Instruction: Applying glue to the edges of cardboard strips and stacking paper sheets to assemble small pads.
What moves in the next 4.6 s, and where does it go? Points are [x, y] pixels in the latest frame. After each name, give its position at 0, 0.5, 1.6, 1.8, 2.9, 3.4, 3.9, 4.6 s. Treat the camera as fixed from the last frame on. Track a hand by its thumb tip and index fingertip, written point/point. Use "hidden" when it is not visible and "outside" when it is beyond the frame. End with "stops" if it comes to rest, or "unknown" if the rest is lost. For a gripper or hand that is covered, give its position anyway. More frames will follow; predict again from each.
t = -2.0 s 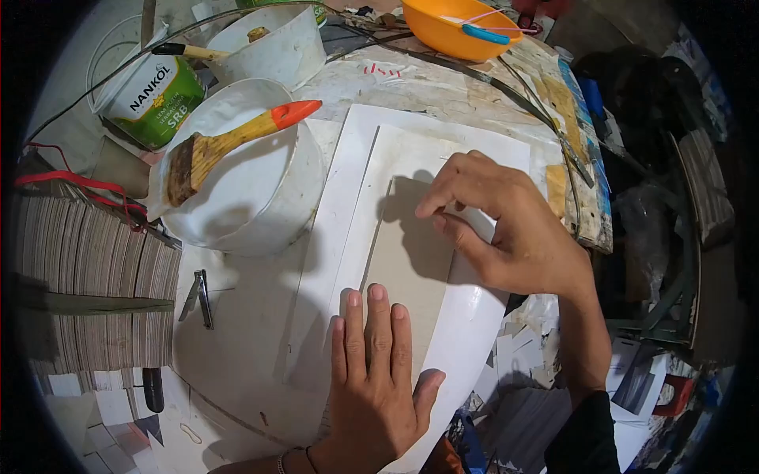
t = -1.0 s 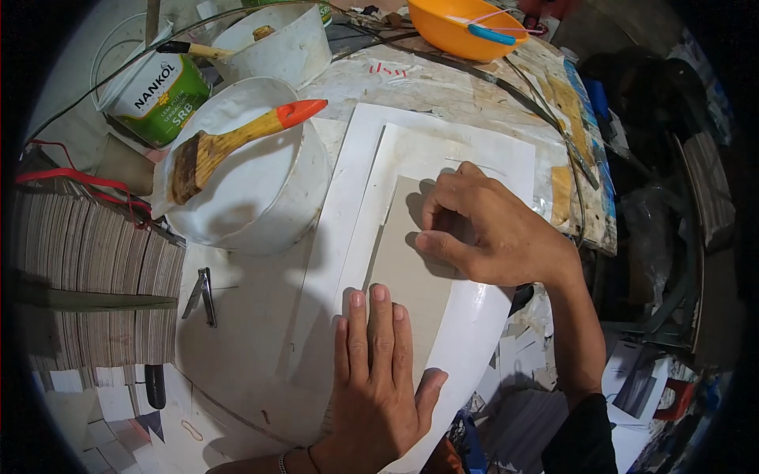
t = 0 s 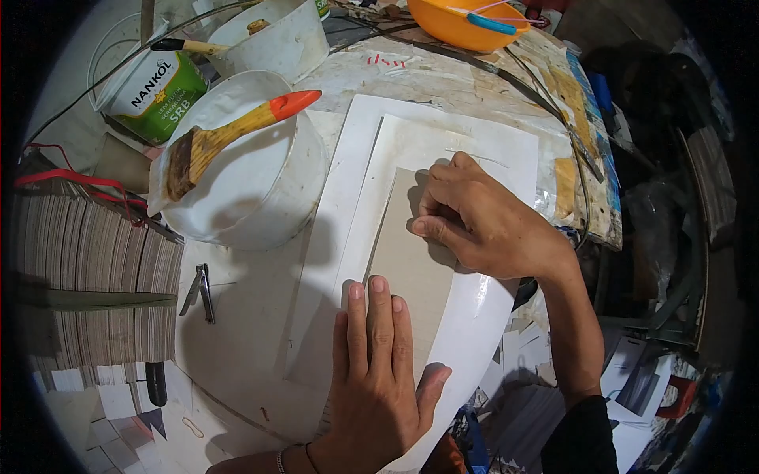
fanned stack of grey cardboard strips: [403, 294] [404, 293] [404, 293] [403, 293] [403, 299] [399, 301] [400, 300] [394, 314]
right hand: [416, 233]/[434, 222] [434, 232]/[441, 223] [413, 254]/[430, 246] [417, 251]/[434, 245] [428, 278]/[374, 255] [405, 275]/[365, 251] [493, 270]/[454, 260] [455, 332]/[424, 309]

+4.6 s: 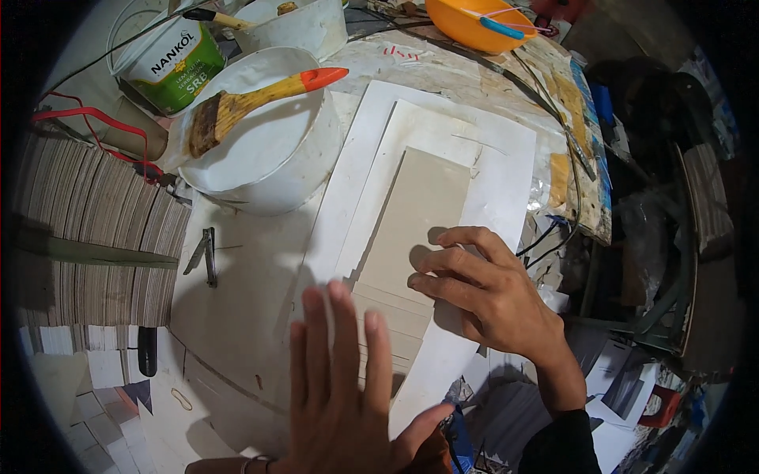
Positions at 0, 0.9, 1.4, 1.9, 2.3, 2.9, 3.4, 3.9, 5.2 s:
fanned stack of grey cardboard strips: [397, 284] [399, 302] stops
left hand: [441, 405]/[376, 308] [416, 419]/[389, 361] [417, 421]/[389, 361] unknown
right hand: [453, 306]/[427, 280] [488, 268]/[451, 250] [418, 292]/[427, 279] [410, 286]/[429, 282] [402, 287]/[423, 275] [439, 293]/[426, 281] [402, 324]/[418, 300] [398, 318]/[416, 300] [414, 330]/[403, 316]

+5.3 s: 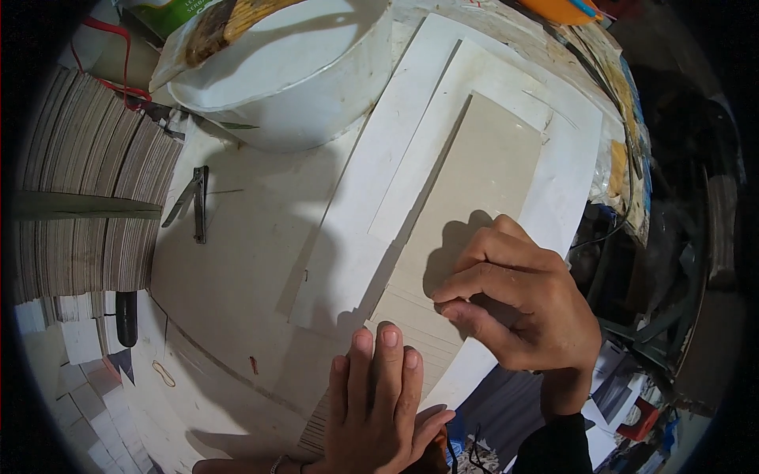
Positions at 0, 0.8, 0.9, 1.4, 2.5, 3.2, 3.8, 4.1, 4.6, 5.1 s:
right hand: [452, 316]/[443, 299] [455, 331]/[430, 308] [455, 332]/[429, 310] [452, 338]/[456, 308] [423, 324]/[451, 301] [483, 313]/[398, 299] [498, 337]/[402, 331] [473, 330]/[385, 325] [430, 330]/[378, 323] [417, 336]/[379, 323]

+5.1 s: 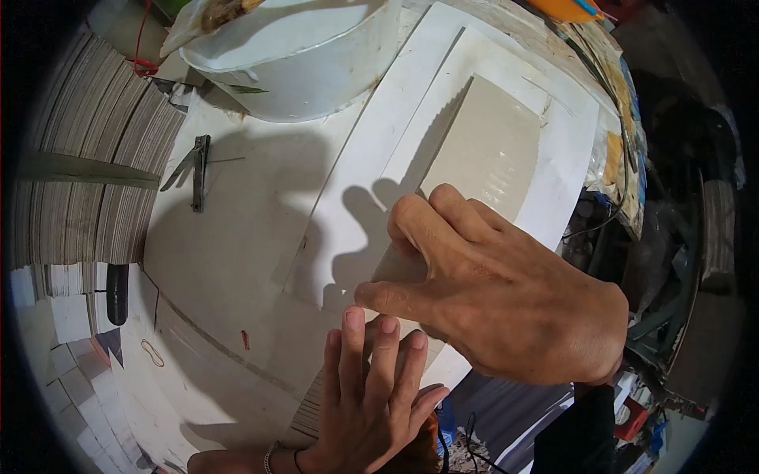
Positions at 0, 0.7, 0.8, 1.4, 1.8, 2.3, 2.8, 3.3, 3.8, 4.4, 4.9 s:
fanned stack of grey cardboard strips: [421, 265] [419, 268] [421, 267] [416, 268] [415, 274] [408, 274] [409, 273] [416, 275] [425, 278] [422, 308] [411, 303]
single grey and white cardboard strip: hidden hidden hidden hidden hidden hidden hidden [398, 377] [424, 375] [434, 396] [482, 409]
left hand: [435, 391]/[416, 332] [439, 394]/[429, 324] [435, 395]/[419, 320] [435, 383]/[408, 319] [431, 377]/[397, 323] [436, 372]/[378, 276] [427, 357]/[381, 279] [420, 356]/[392, 285] [426, 350]/[401, 286] [400, 325]/[395, 245] [412, 316]/[406, 245]
right hand: [414, 309]/[375, 296] [441, 326]/[443, 302] [433, 327]/[443, 299] [416, 322]/[439, 298] [424, 317]/[436, 299] [436, 314]/[439, 299] [433, 316]/[442, 299] [453, 322]/[466, 310] [487, 339]/[497, 334] [496, 390]/[507, 386] [569, 385]/[560, 385]

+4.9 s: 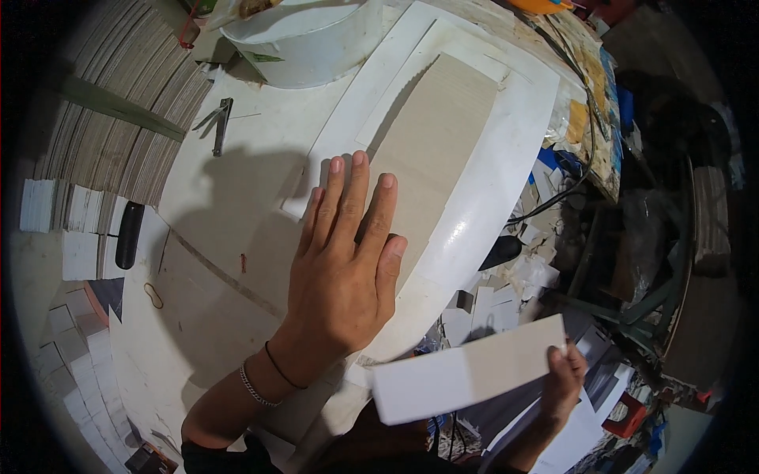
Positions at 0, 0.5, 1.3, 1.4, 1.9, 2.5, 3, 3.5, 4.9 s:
fanned stack of grey cardboard strips: [385, 225] [395, 223] [373, 230] [372, 227] [369, 230] [384, 235] stops
left hand: [389, 244]/[383, 181] [357, 202]/[342, 129] [318, 158]/[366, 119] [315, 159]/[367, 116] [367, 267]/[302, 157] [382, 336]/[351, 262] unknown
right hand: [556, 348]/[548, 350] [560, 361]/[585, 304] [407, 310]/[485, 229] [402, 307]/[483, 226] [503, 267]/[552, 204] [457, 236]/[370, 169] [438, 198]/[360, 177] [407, 221]/[346, 208] [412, 241]/[393, 232]

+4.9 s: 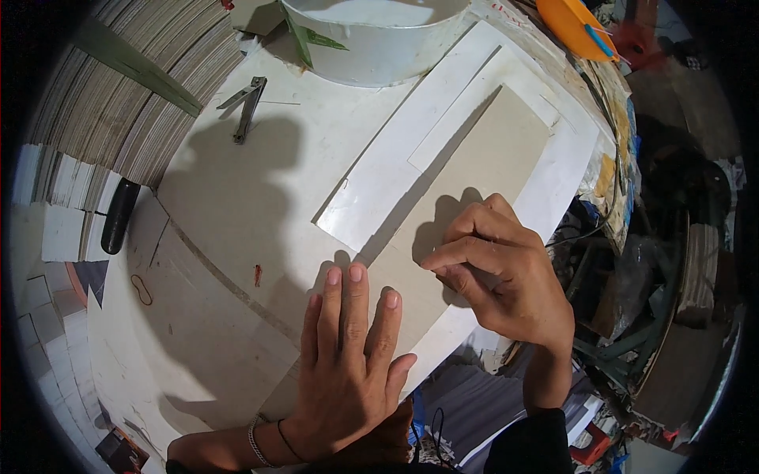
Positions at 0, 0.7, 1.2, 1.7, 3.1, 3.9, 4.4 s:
fanned stack of grey cardboard strips: [413, 265] [413, 264] [411, 263] [410, 263] [413, 253] [417, 248] [419, 246]
left hand: [400, 359]/[388, 288] [397, 360]/[388, 291] [402, 361]/[385, 293] [397, 361]/[384, 294] [397, 353]/[380, 283] [400, 345]/[383, 272] [398, 341]/[397, 273]
right hand: [444, 273]/[430, 264] [446, 271]/[434, 257] [452, 273]/[433, 259] [454, 271]/[435, 255] [437, 249]/[451, 242] [440, 240]/[456, 237] [472, 209]/[467, 207]

